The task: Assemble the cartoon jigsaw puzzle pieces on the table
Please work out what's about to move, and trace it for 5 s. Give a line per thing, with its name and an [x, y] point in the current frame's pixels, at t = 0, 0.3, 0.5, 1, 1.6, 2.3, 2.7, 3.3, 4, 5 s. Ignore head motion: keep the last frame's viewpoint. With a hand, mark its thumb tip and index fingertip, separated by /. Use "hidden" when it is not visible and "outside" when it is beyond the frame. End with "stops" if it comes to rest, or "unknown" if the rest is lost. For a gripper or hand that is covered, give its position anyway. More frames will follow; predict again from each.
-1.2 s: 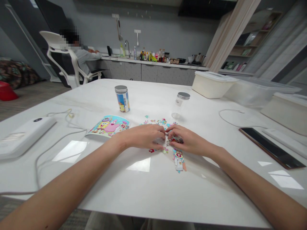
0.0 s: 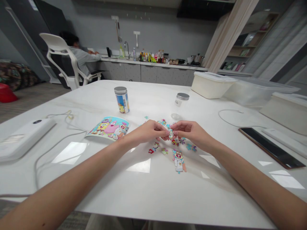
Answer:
white cartoon jigsaw piece: [170, 133] [171, 135] [171, 135] [172, 136] [171, 138] [172, 141] [172, 140] [172, 141] [173, 141] [179, 174]
left hand: [170, 134]/[170, 140] [172, 137]/[171, 142] [171, 136]/[170, 140] [171, 136]/[170, 142] [166, 170]/[158, 168] [162, 167]/[156, 164] [162, 164]/[154, 162] [162, 164]/[155, 162] [171, 145]/[169, 146] [174, 174]/[171, 176]
right hand: [172, 133]/[170, 131] [172, 133]/[171, 133] [172, 133]/[171, 134] [173, 135]/[171, 135] [172, 139]/[171, 137] [172, 140]/[172, 140] [172, 140]/[172, 140] [172, 141]/[174, 139] [173, 141]/[177, 140] [181, 161]/[178, 159]

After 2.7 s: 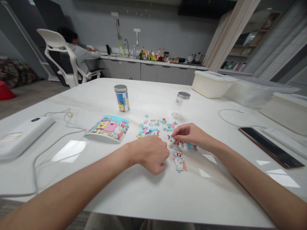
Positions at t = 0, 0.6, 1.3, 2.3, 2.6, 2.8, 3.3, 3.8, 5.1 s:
white cartoon jigsaw piece: [172, 139] [172, 140] [173, 140] [179, 173] [180, 175] stops
left hand: [162, 163]/[154, 161] [162, 163]/[155, 161] [171, 144]/[169, 145] [174, 173]/[171, 175] [176, 172]/[171, 173] [169, 179]/[177, 181] [167, 184]/[181, 180] [166, 185]/[179, 183] [172, 157]/[171, 153]
right hand: [173, 139]/[172, 139] [173, 140]/[174, 139] [173, 141]/[177, 139] [181, 160]/[178, 159] [181, 162]/[177, 161] [181, 163]/[177, 161] [182, 164]/[177, 161] [180, 165]/[178, 161] [181, 152]/[184, 151]

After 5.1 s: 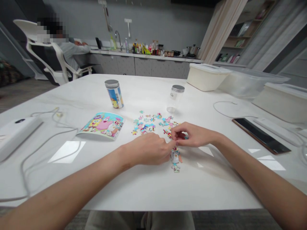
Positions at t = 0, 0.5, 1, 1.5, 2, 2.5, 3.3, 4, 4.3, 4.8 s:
left hand: [167, 151]/[166, 148] [167, 150]/[168, 142] [166, 152]/[168, 148] [165, 154]/[170, 152] [160, 150]/[170, 148] [134, 118]/[129, 118] [144, 130]/[143, 125] [147, 133]/[144, 129] [141, 130]/[140, 127] [149, 136]/[152, 134]
right hand: [177, 146]/[179, 145] [176, 143]/[180, 145] [184, 118]/[189, 126] [187, 115]/[190, 123] [186, 117]/[190, 125] [184, 119]/[188, 126] [183, 122]/[185, 128] stops

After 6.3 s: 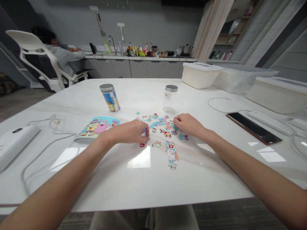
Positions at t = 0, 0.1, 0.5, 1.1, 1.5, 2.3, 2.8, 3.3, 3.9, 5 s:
pink and blue jigsaw piece: [144, 132] [144, 134] [143, 136] [142, 135] [144, 131] [146, 136] [154, 139] [163, 130] [186, 100] [183, 104]
left hand: [145, 139]/[146, 138] [144, 141]/[146, 140] [143, 143]/[144, 141] [143, 141]/[143, 140] [144, 140]/[146, 139] [146, 143]/[148, 141] [155, 142]/[152, 143] [164, 132]/[163, 129] [176, 159]/[176, 152] [166, 143]/[163, 137]
right hand: [176, 122]/[180, 126] [176, 122]/[180, 126] [176, 122]/[180, 126] [176, 122]/[180, 126] [176, 123]/[180, 127] [176, 123]/[180, 127] [171, 124]/[177, 130] [162, 130]/[166, 129] [185, 104]/[185, 101] [186, 108]/[184, 105]

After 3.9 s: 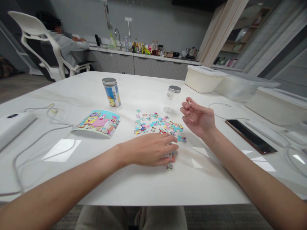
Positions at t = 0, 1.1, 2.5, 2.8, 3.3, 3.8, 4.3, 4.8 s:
pink and blue jigsaw piece: [189, 103] [186, 106] [176, 112] [174, 113] [163, 118] [156, 111] [157, 114] [158, 115]
left hand: [173, 160]/[174, 154] [165, 144]/[161, 137] [145, 122]/[146, 113] [149, 125]/[152, 120] [151, 129]/[154, 124] [148, 125]/[147, 115] [150, 127]/[150, 118] [149, 128]/[152, 122]
right hand: [188, 106]/[188, 104] [188, 110]/[186, 107] [177, 113]/[174, 113] [176, 113]/[174, 113] [167, 118]/[165, 119] [158, 112]/[157, 112] [160, 112]/[159, 113] [162, 112]/[161, 112]

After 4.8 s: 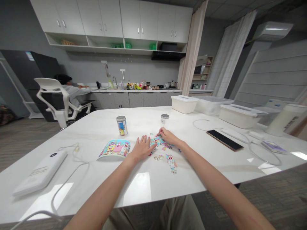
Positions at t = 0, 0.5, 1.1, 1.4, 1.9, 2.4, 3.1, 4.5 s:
left hand: [153, 147]/[154, 142] [152, 148]/[156, 145] [156, 147]/[156, 142] [159, 148]/[159, 142] stops

